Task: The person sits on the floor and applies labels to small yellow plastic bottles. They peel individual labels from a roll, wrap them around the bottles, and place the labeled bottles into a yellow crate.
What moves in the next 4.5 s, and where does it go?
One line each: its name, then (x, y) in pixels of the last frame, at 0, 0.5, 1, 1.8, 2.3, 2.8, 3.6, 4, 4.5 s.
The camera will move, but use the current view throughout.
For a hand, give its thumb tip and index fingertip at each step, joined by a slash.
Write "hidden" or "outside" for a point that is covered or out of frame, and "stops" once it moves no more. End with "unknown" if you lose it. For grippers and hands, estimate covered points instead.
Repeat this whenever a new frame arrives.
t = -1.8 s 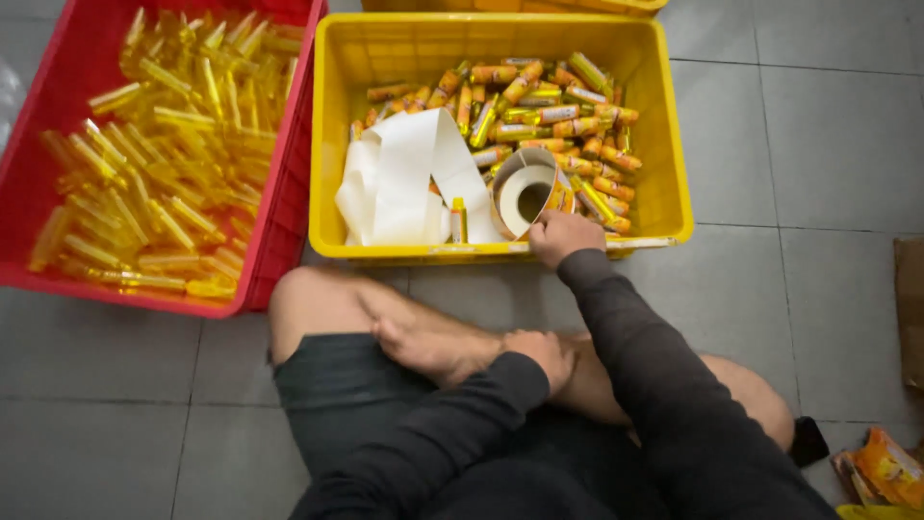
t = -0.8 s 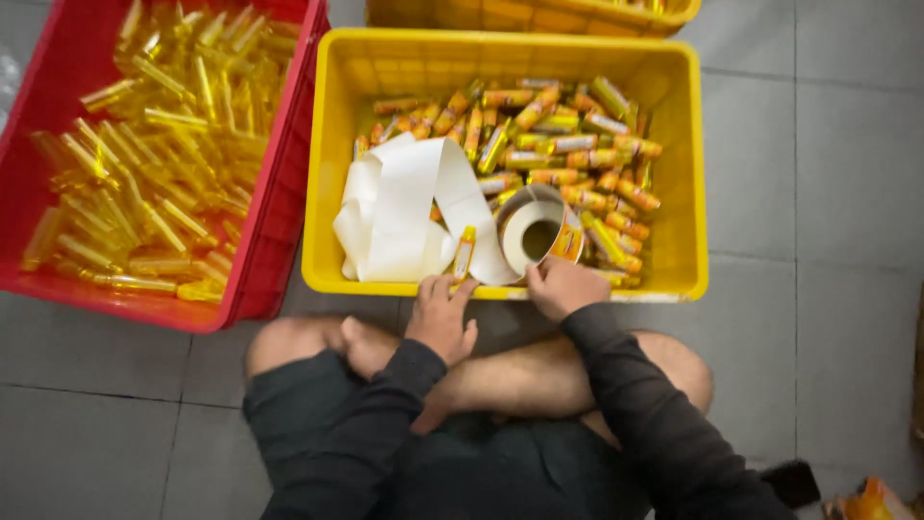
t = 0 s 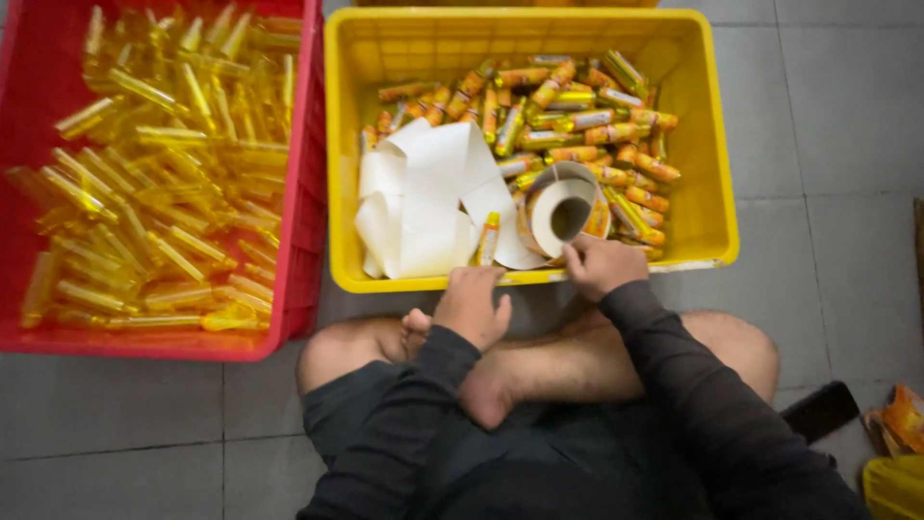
yellow plastic crate: (528, 147) (523, 128) (542, 144) stops
label roll: (567, 215) (567, 215) (567, 215) (578, 226) (596, 196) (583, 208) (582, 198) (584, 210) (619, 205)
label strip with white backing: (427, 199) (427, 199) (427, 199) (472, 222) (323, 204) (296, 188) (374, 255) (371, 264) (383, 263)
small yellow bottle with orange label: (488, 238) (488, 238) (488, 238) (488, 238) (488, 238) (488, 238) hidden hidden (601, 206)
left hand: (506, 302)/(503, 270) (516, 294)/(511, 261) (482, 311)/(478, 284) (455, 225)/(417, 160) (174, 188)/(191, 156) (135, 166)/(113, 129) (272, 252)/(265, 220) (278, 260)/(271, 231) (281, 268)/(276, 242)
right hand: (566, 247)/(583, 260) (565, 250)/(582, 262) (573, 253)/(590, 257) (567, 264)/(576, 240) (530, 271)/(539, 207) (583, 265)/(575, 261) (569, 209)/(562, 198) (558, 250)/(564, 221) (610, 208)/(622, 191)

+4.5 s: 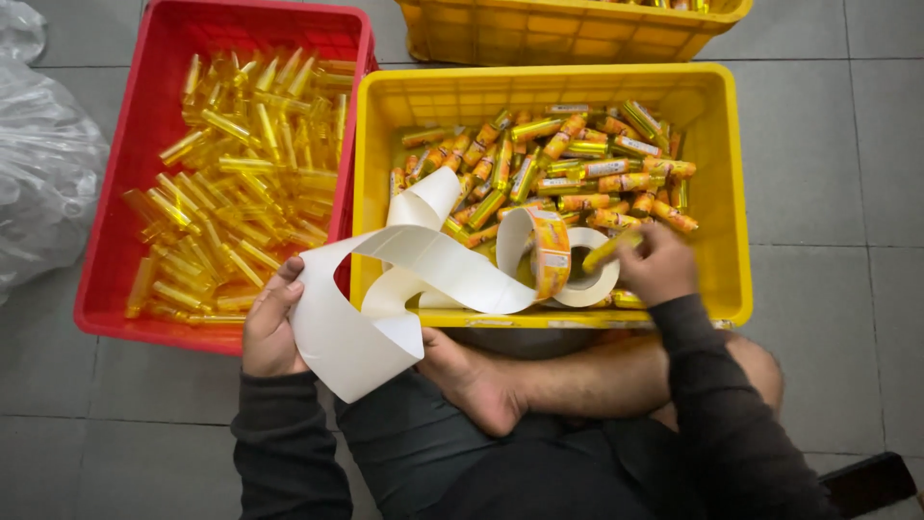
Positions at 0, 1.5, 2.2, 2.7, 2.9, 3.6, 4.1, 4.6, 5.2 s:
label strip with white backing: (390, 289) (506, 305) (491, 222) (526, 218) (508, 223) (465, 215) (457, 220) stops
small yellow bottle with orange label: (612, 248) hidden (620, 209) stops
left hand: (298, 289)/(296, 265) (510, 353)/(510, 293) (466, 302)/(460, 281) (480, 323)/(478, 312) (479, 332)/(479, 304) (474, 331)/(471, 331) (468, 332)/(465, 342) (478, 340)/(468, 345) (480, 317)/(465, 344)
right hand: (618, 252)/(633, 235) (610, 264)/(588, 270) (484, 319)/(505, 247) (564, 230)/(586, 209) (526, 275)/(541, 238) (479, 323)/(476, 302) (490, 322)/(489, 320) (487, 323)/(483, 312) (484, 327)/(474, 298)

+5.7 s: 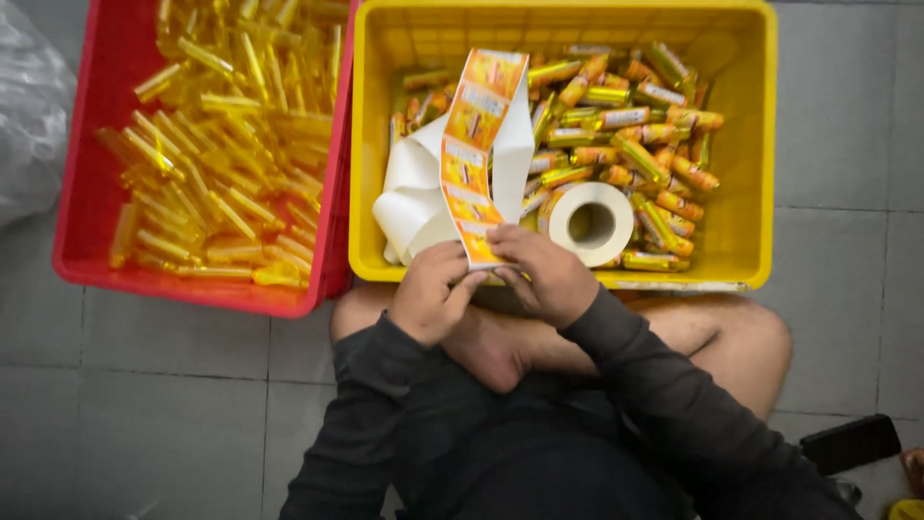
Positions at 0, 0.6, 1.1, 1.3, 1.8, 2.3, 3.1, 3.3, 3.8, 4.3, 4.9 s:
label strip with white backing: (465, 166) (457, 159) (467, 156) (480, 153) (485, 149) (453, 158) (449, 145) stops
single orange label: hidden hidden hidden hidden hidden (557, 212) (381, 256) (315, 280) (257, 220) (370, 226) (583, 240)
left hand: (488, 277)/(474, 288) (488, 274)/(477, 280) (489, 278)/(477, 286) (486, 274)/(484, 283) (487, 274)/(482, 282) (382, 251)/(377, 247) (390, 287)/(346, 246) (301, 292)/(261, 260) (242, 204)/(228, 195) (226, 193)/(179, 180) (444, 226)/(436, 195)
right hand: (494, 268)/(492, 244) (487, 265)/(484, 250) (505, 255)/(498, 254) (489, 278)/(489, 258) (500, 260)/(500, 260) (600, 197)/(596, 200) (390, 290)/(390, 268) (325, 283)/(329, 258) (262, 210)/(266, 216) (380, 214)/(381, 218) (587, 236)/(592, 220)

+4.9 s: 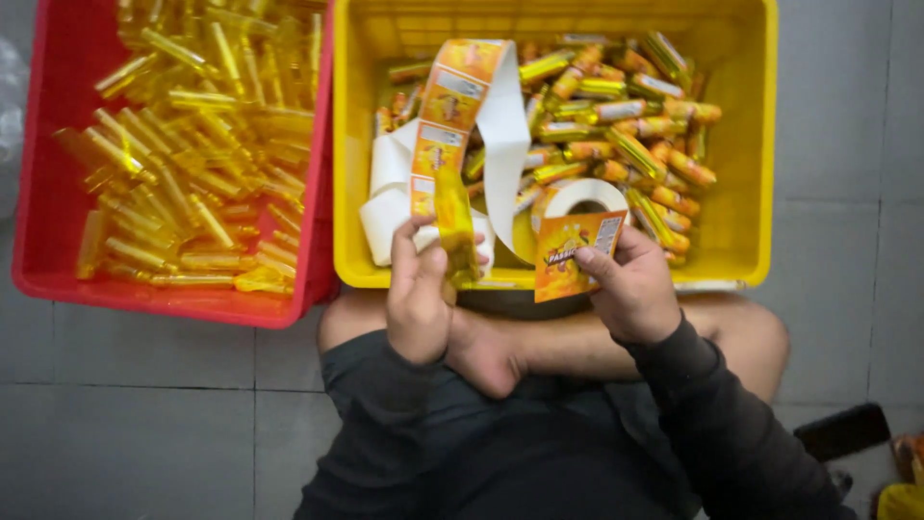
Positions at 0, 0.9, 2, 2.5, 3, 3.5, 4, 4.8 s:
single orange label: (577, 256) (615, 265) (587, 277) stops
small yellow plastic bottle: (456, 224) (538, 247) (542, 255) (542, 258) (550, 266) stops
left hand: (436, 250)/(426, 217) (534, 254)/(541, 214) (529, 271)/(549, 223) (530, 273)/(553, 222) (546, 282)/(567, 225) (599, 329)/(582, 240) (562, 279)/(583, 245) (589, 312)/(582, 253)
right hand: (581, 252)/(586, 235) (623, 260)/(623, 246) (588, 275)/(595, 260) (588, 276)/(594, 263) (586, 276)/(592, 263) (595, 269)/(593, 261) (592, 273)/(589, 268) (596, 271)/(591, 269)

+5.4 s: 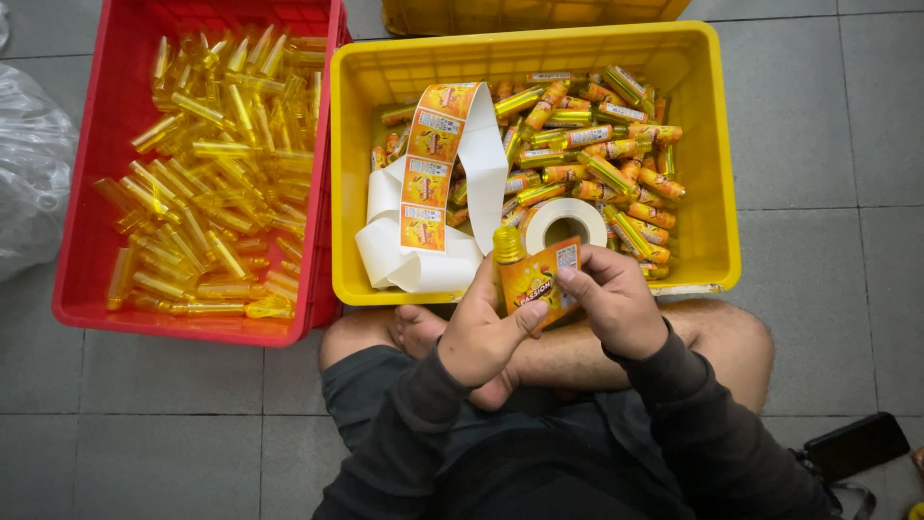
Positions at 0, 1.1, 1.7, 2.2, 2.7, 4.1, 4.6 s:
single orange label: (541, 283) (539, 283) (541, 285) (535, 287) (538, 286) (517, 289) (515, 289)
small yellow plastic bottle: (514, 274) (517, 274) (521, 281) (512, 280) (515, 281) (495, 280) (491, 280)
left hand: (548, 305)/(536, 265) (538, 296)/(529, 240) (506, 280)/(517, 246) (511, 278)/(523, 245) (552, 339)/(527, 251) (514, 291)/(506, 262) (511, 292)/(504, 261)
right hand: (563, 269)/(556, 278) (565, 264)/(557, 271) (568, 262)/(562, 269) (560, 272)/(551, 275) (560, 270)/(552, 271) (575, 255)/(577, 250) (564, 270)/(545, 251)

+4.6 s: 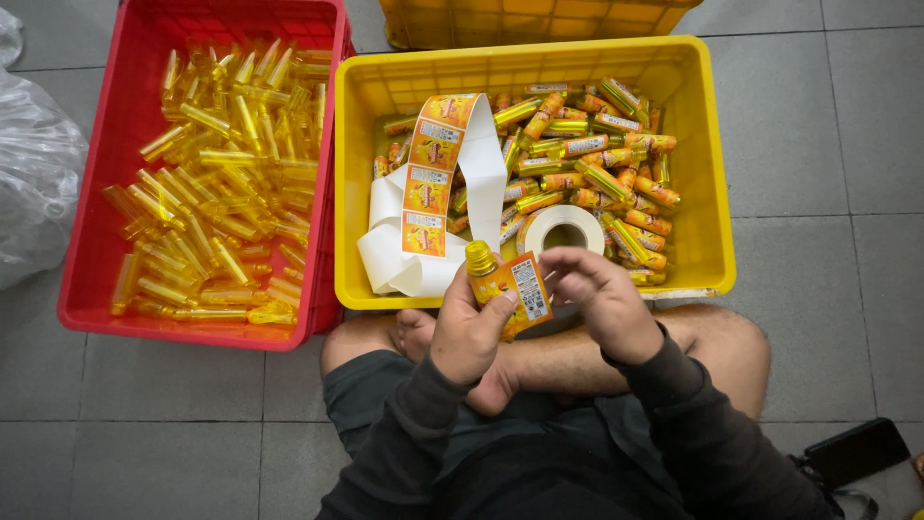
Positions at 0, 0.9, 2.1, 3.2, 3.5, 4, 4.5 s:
single orange label: (514, 295) (515, 290) (523, 284) (518, 285) (517, 285) (510, 279) (490, 277)
small yellow plastic bottle: (491, 286) (499, 281) (510, 275) (510, 278) (509, 281) (505, 276) (485, 271)
left hand: (510, 298)/(503, 268) (524, 318)/(501, 251) (528, 314)/(505, 247) (536, 319)/(521, 256) (534, 297)/(522, 255) (523, 287)/(520, 262) (509, 277)/(501, 252)
right hand: (562, 276)/(543, 258) (543, 288)/(542, 289) (545, 287)/(544, 289) (541, 290)/(543, 293) (539, 291)/(540, 294) (524, 293)/(524, 295) (519, 299)/(517, 290)

